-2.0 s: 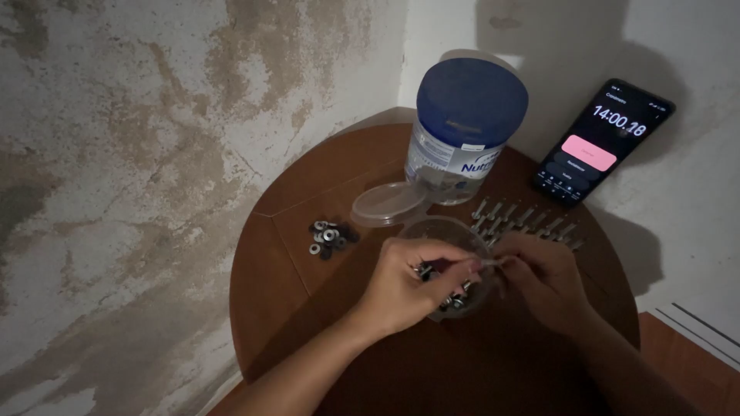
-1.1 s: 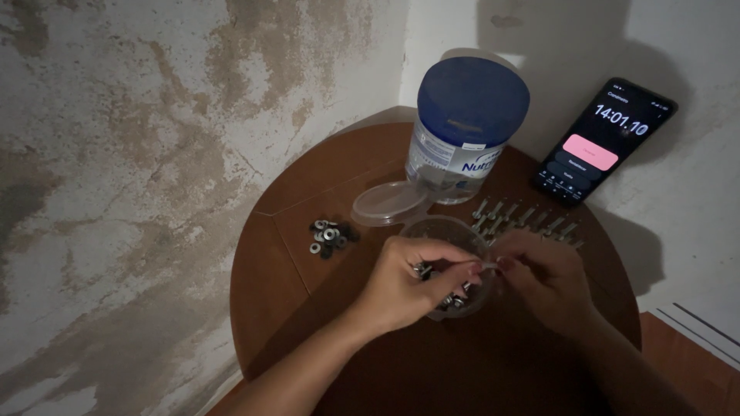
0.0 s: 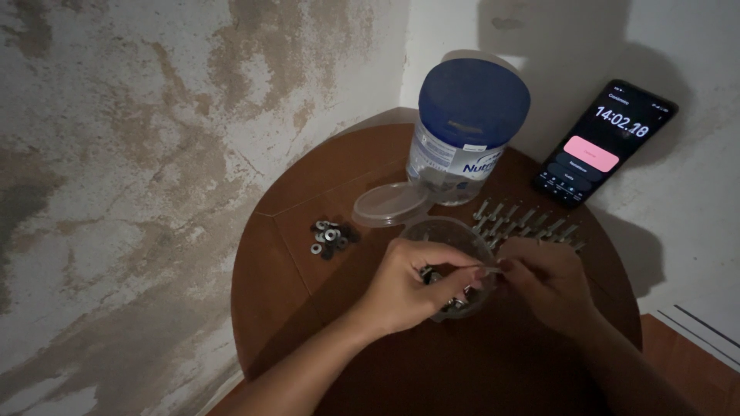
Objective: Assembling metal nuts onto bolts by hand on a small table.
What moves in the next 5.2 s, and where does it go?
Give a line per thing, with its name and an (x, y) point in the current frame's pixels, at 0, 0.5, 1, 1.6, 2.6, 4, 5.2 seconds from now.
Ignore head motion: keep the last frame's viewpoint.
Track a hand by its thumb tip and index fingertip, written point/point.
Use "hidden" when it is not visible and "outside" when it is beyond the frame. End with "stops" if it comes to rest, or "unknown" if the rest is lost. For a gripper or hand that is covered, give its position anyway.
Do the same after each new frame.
metal bolt with nut: (490, 270) (496, 254) (489, 266) (494, 254) (494, 255) (473, 250) (472, 248)
left hand: (478, 271)/(489, 268) (469, 256)/(478, 258) (479, 268)/(487, 265) (467, 253)/(476, 256) (467, 255)/(478, 255) (477, 261)/(476, 233) (469, 262)/(466, 238)
right hand: (503, 257)/(489, 274) (495, 265)/(495, 241) (504, 257)/(489, 274) (491, 267)/(492, 241) (486, 269)/(488, 245) (507, 240)/(498, 266) (497, 255)/(493, 235)

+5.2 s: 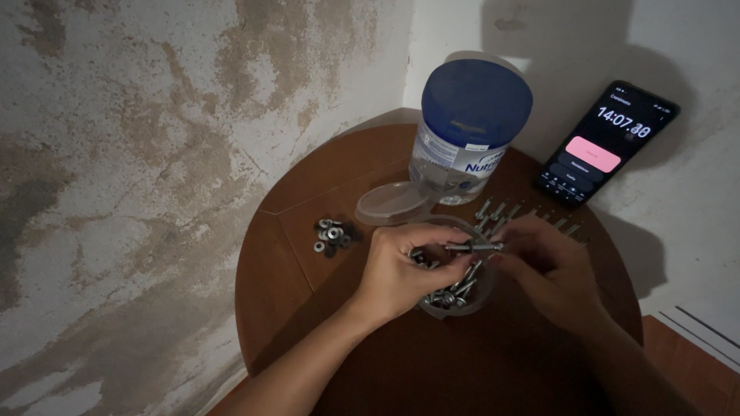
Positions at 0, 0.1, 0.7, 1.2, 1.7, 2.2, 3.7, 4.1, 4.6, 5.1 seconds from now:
metal bolt with nut: (474, 246) (474, 247) (474, 249) (476, 250) (474, 250) (481, 250) (478, 259) (485, 255) stops
left hand: (471, 260)/(468, 236) (470, 260)/(470, 236) (473, 258)/(473, 237) (473, 258)/(476, 237) (474, 262)/(478, 240) (473, 262)/(476, 241) (477, 268)/(484, 250) stops
right hand: (498, 254)/(495, 234) (505, 249)/(493, 239) (503, 246)/(488, 245) (505, 248)/(490, 244) (506, 245)/(493, 251) (496, 258)/(496, 237) (499, 246)/(493, 274) (496, 258)/(488, 253) (505, 245)/(492, 281) (494, 253)/(490, 247)

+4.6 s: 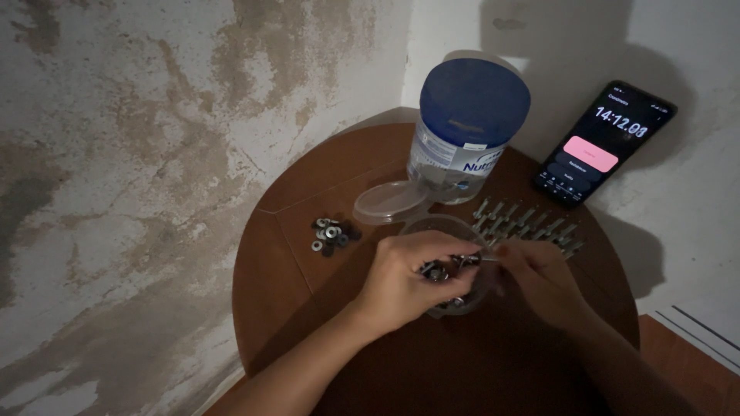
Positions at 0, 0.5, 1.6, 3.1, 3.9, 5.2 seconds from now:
metal bolt with nut: (481, 258) (486, 254) (488, 254) (485, 258) (485, 248) (570, 189)
left hand: (476, 269)/(484, 250) (474, 264)/(480, 246) (472, 264)/(479, 245) (477, 269)/(482, 248) (474, 263)/(471, 238) (325, 230)/(337, 235)
right hand: (504, 244)/(491, 280) (493, 252)/(489, 246) (494, 257)/(488, 251) (508, 240)/(493, 255) (499, 253)/(508, 236) (566, 205)/(594, 175)

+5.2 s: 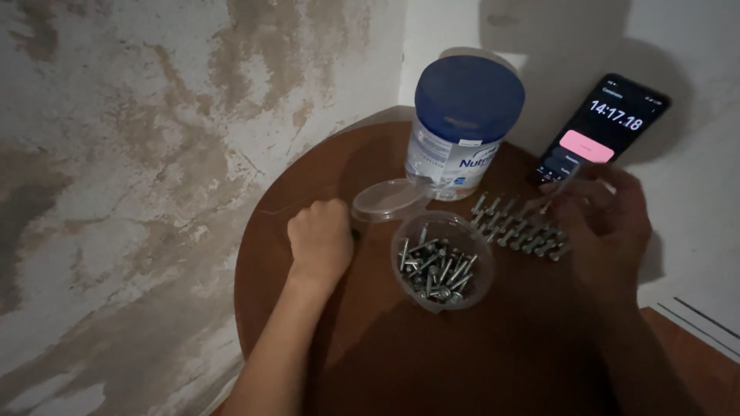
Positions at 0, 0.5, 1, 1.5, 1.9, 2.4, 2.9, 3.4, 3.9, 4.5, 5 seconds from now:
metal bolt with nut: (564, 183) (606, 184) (616, 241) (581, 246) (578, 246) (580, 247) hidden hidden hidden hidden hidden
silver metal bolt: hidden hidden hidden hidden (426, 239) (436, 230) (451, 217) (467, 218) (479, 248) (480, 244) (473, 238)
left hand: (324, 229)/(337, 234) (373, 208)/(376, 181) (434, 265)/(425, 266) (425, 273)/(420, 266) (395, 257)/(420, 258) (413, 228)/(435, 236) (430, 209)/(405, 166) (443, 216)/(443, 189) (463, 254)/(468, 253) (463, 248)/(467, 241) (457, 244)/(463, 243)
right hand: (560, 198)/(587, 168) (619, 189)/(632, 169) (629, 237)/(621, 234) (590, 247)/(583, 242) (585, 246)/(580, 243) (582, 245)/(584, 246) (490, 251)/(501, 205) (486, 243)/(489, 221) (502, 247)/(490, 248) (493, 259)/(490, 240) (487, 256)/(490, 220)

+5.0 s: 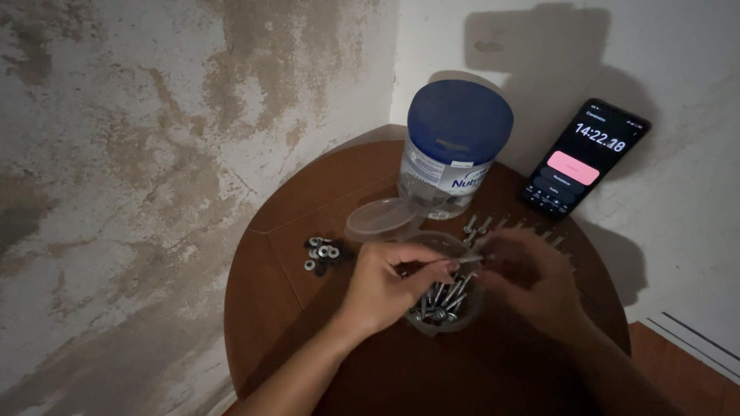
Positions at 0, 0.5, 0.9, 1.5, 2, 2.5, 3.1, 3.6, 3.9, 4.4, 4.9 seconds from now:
silver metal bolt: (467, 260) (473, 275) (470, 263) (472, 264) (475, 267) (473, 264) (473, 276) (476, 266) (473, 272) (474, 264) (473, 272)
small metal nut: (487, 259) (489, 260) (490, 262) (485, 263) (491, 266) (487, 263) (485, 276) (487, 265) (484, 273) (483, 264) (482, 273)
left hand: (451, 267)/(457, 265) (460, 279)/(464, 277) (452, 270)/(457, 270) (456, 271)/(460, 269) (456, 270)/(461, 274) (456, 268)/(461, 270) (461, 278)/(468, 279) (456, 271)/(461, 271) (461, 279)/(464, 276) (456, 271)/(459, 270) (458, 277)/(464, 275)
right hand: (480, 277)/(483, 241) (497, 269)/(484, 286) (485, 274)/(480, 247) (488, 261)/(477, 266) (484, 278)/(481, 252) (486, 276)/(480, 248) (489, 276)/(478, 283) (489, 277)/(484, 252) (489, 274)/(479, 263) (478, 280)/(476, 247) (486, 273)/(477, 264)

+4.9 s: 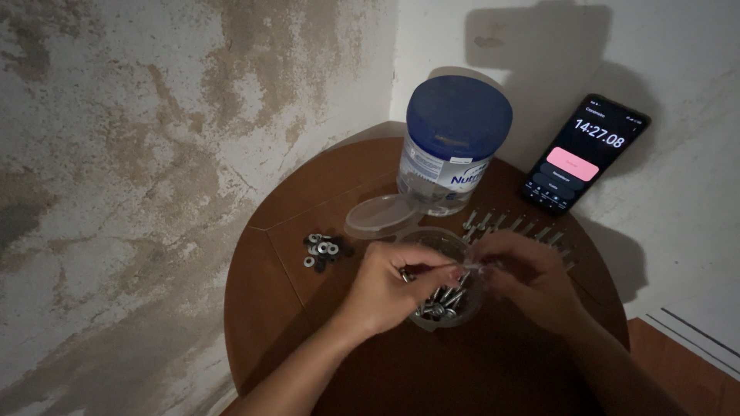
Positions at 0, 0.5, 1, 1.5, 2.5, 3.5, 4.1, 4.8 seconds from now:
right hand: (485, 269)/(476, 259) (482, 275)/(478, 244) (486, 269)/(477, 256) (476, 279)/(477, 241) (482, 278)/(478, 240) (481, 276)/(474, 259) (479, 278)/(475, 265) (480, 276)/(476, 249)

